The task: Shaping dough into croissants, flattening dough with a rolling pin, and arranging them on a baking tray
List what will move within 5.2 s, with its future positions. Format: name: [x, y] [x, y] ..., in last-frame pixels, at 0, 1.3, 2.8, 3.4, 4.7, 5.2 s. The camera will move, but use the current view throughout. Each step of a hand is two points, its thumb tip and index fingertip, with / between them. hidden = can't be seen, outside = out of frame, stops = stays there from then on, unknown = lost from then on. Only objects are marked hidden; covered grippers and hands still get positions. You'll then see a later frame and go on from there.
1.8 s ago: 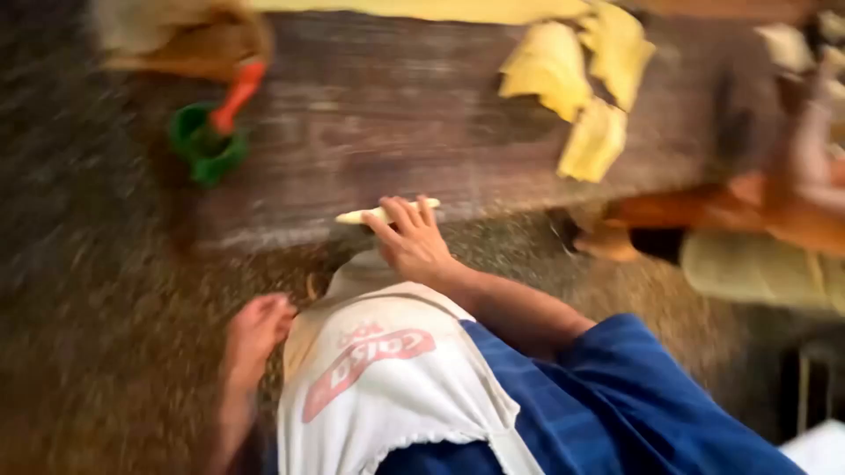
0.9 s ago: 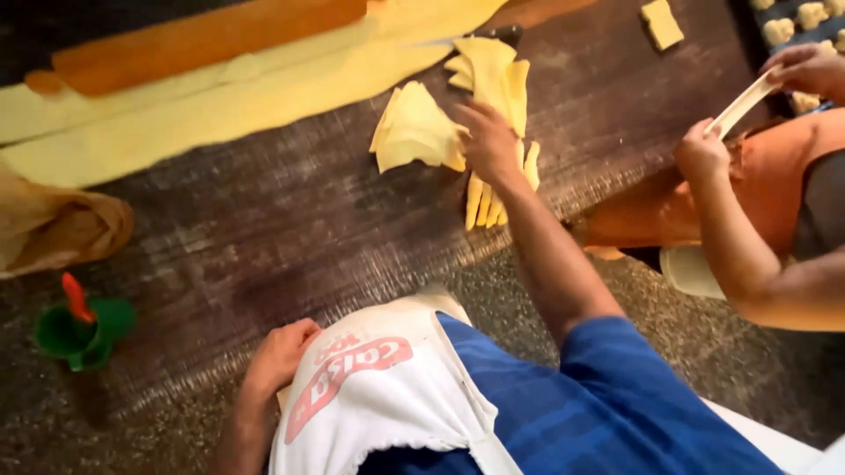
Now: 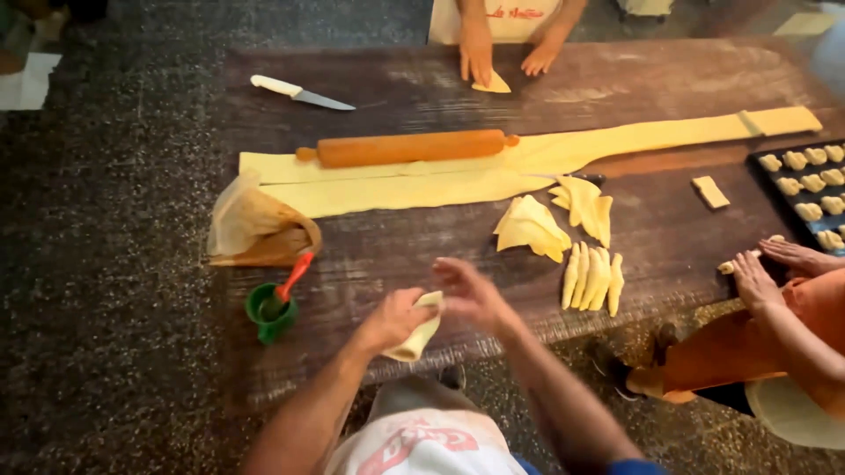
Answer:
croissant dough piece: [417, 330] [419, 298] [400, 364] [415, 296] [432, 330] [614, 272]
left hand: [436, 311]/[431, 310] [441, 319]/[415, 287] [382, 421]/[388, 422] [412, 307]/[413, 315] [372, 390]/[369, 392] [442, 336]/[440, 338]
right hand: [437, 311]/[437, 260] [425, 266]/[425, 263] [364, 393]/[364, 350] [389, 279]/[391, 241] [438, 333]/[441, 309] [612, 236]/[618, 234]

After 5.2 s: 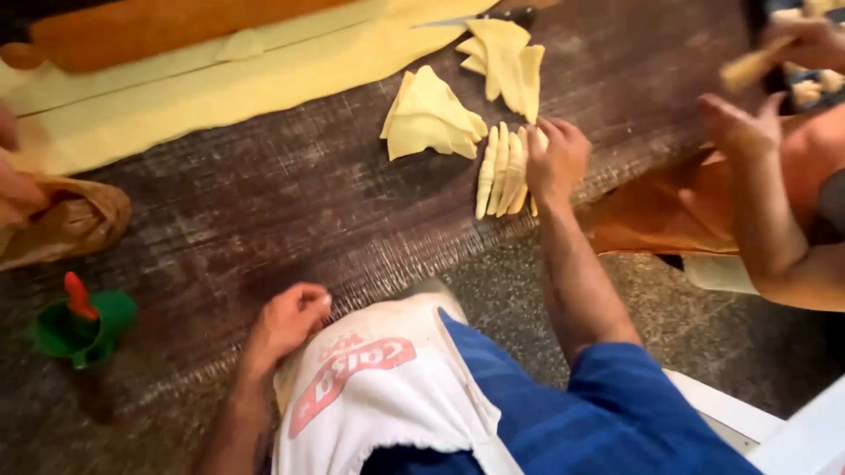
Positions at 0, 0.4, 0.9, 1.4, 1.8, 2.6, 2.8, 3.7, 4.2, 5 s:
croissant dough piece: [429, 112] [428, 110] [379, 226] [309, 309] [306, 270] [303, 227] [297, 234] [281, 298] [280, 208] [287, 265]
left hand: [325, 303]/[326, 299] [357, 245]/[352, 232] [363, 243]/[354, 178] [285, 280]/[286, 279] [274, 260]/[284, 242] [319, 274]/[308, 267] [310, 271]/[303, 271] [285, 382]/[297, 374] [277, 249]/[289, 259] [292, 309]/[298, 313]
right hand: [530, 127]/[539, 119] [426, 78]/[448, 79] [383, 225]/[378, 200] [320, 346]/[330, 356] [315, 256]/[316, 246] [298, 219]/[296, 214] [312, 268]/[302, 251] [250, 307]/[235, 270] [239, 177]/[250, 160] [231, 290]/[219, 238]

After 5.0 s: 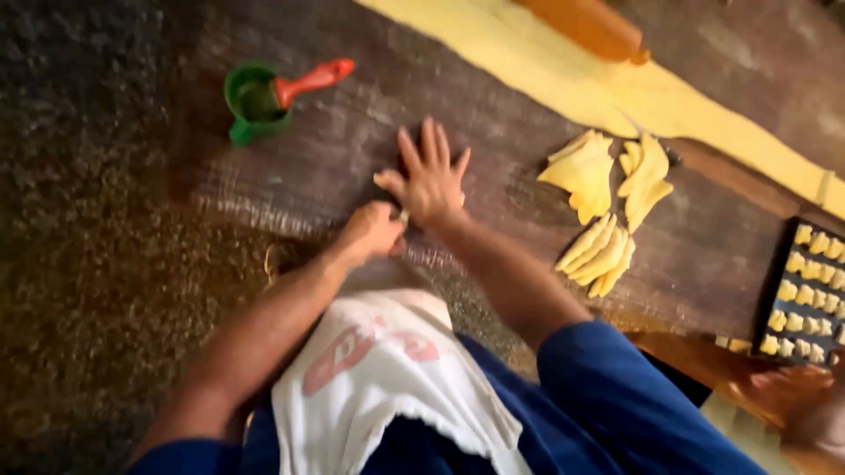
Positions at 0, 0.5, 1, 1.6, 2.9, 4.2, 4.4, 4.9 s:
croissant dough piece: [416, 194] [402, 204] [439, 245] [638, 254] hidden hidden hidden hidden
croissant dough piece: hidden hidden hidden hidden [417, 246] [458, 152] [453, 165] [392, 202]
left hand: [400, 230]/[397, 237] [381, 285]/[377, 296] [259, 308]/[242, 302] [378, 276]/[368, 283] [444, 239]/[431, 241] [444, 204]/[431, 196] [446, 195]/[434, 189] [371, 239]/[371, 244]
right hand: [379, 178]/[402, 132] [394, 163]/[418, 128] [437, 261]/[455, 236] [631, 220]/[639, 213] [417, 261]/[416, 259] [479, 136]/[484, 137] [467, 125]/[480, 115] [387, 200]/[404, 157]

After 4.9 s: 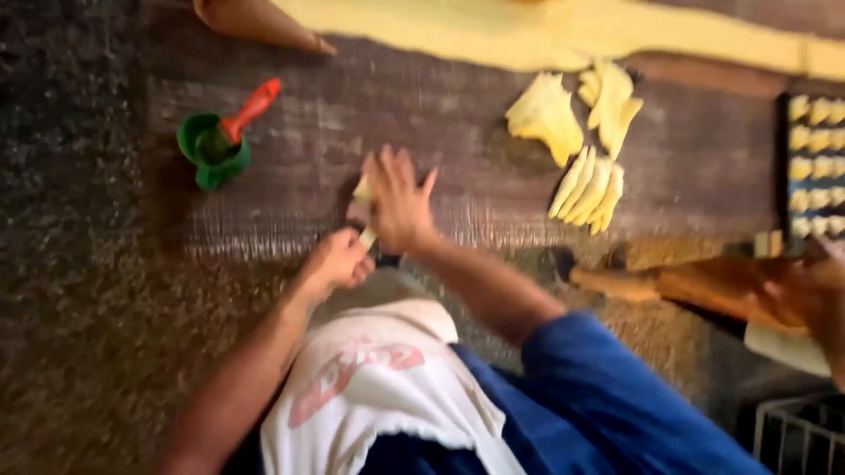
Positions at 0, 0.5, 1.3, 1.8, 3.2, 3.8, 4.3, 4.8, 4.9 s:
croissant dough piece: [374, 205] [368, 231] [393, 182] [386, 241] [619, 196] stops
croissant dough piece: hidden hidden hidden hidden [515, 205] [433, 227] [429, 185] [438, 130] [435, 125]
left hand: [364, 244]/[367, 249] [371, 264]/[371, 264] [406, 247]/[399, 245] [309, 295]/[310, 295] [497, 208]/[505, 152] [451, 183]/[444, 187] [409, 166]/[413, 156] [437, 204]/[418, 172] [429, 191]/[417, 180]
right hand: [366, 203]/[368, 158] [376, 241]/[359, 212] [362, 207]/[370, 153] [377, 257]/[370, 234] [507, 193]/[505, 180] [425, 243]/[425, 252] [457, 172]/[457, 154] [443, 100]/[445, 99] [446, 113]/[448, 110]

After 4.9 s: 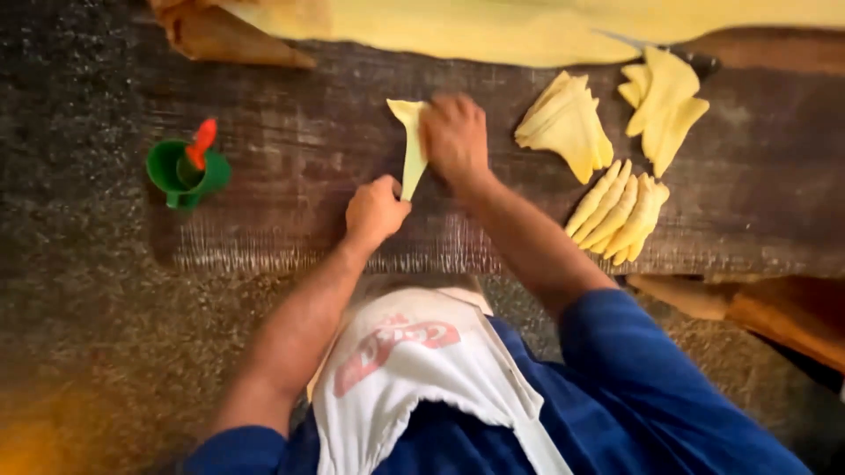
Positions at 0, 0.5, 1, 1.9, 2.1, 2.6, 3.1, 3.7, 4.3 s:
croissant dough piece: [415, 136] [400, 206] [388, 196] [395, 146] [380, 188] [378, 189] [391, 230] [653, 227] [658, 222]
left hand: [409, 207]/[398, 193] [360, 242]/[366, 238] [334, 281]/[342, 284] [351, 236]/[359, 239] [351, 237]/[360, 241] [337, 272]/[340, 287] [292, 294]/[290, 293] [385, 297]/[379, 297] [425, 264]/[419, 259]
right hand: [423, 125]/[426, 121] [332, 203]/[351, 157] [347, 184]/[363, 142] [343, 117]/[374, 60] [315, 198]/[331, 143] [335, 154]/[353, 109] [388, 258]/[391, 228] [700, 221]/[671, 247] [590, 126]/[598, 120]

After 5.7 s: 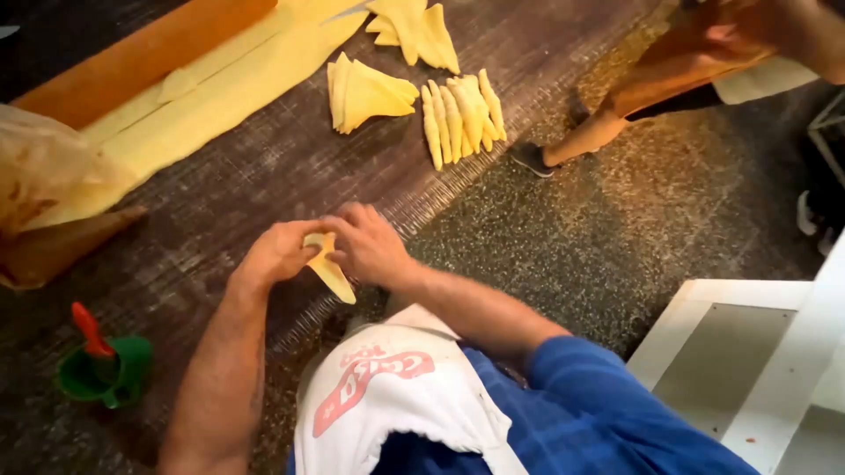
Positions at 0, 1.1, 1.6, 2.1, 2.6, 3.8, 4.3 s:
croissant dough piece: [326, 263] [304, 210] [305, 284] [305, 291] [276, 227] [481, 70] [502, 95]
left hand: [317, 249]/[328, 228] [316, 240]/[311, 243] [316, 325]/[323, 323] [314, 322]/[319, 316] [303, 270]/[305, 274] [335, 357]/[332, 357] [357, 294]/[348, 289]
right hand: [328, 258]/[322, 226] [251, 171]/[247, 156] [283, 317]/[263, 276] [306, 296]/[287, 283] [234, 239]/[224, 179] [482, 92]/[495, 78] [377, 79]/[354, 55]

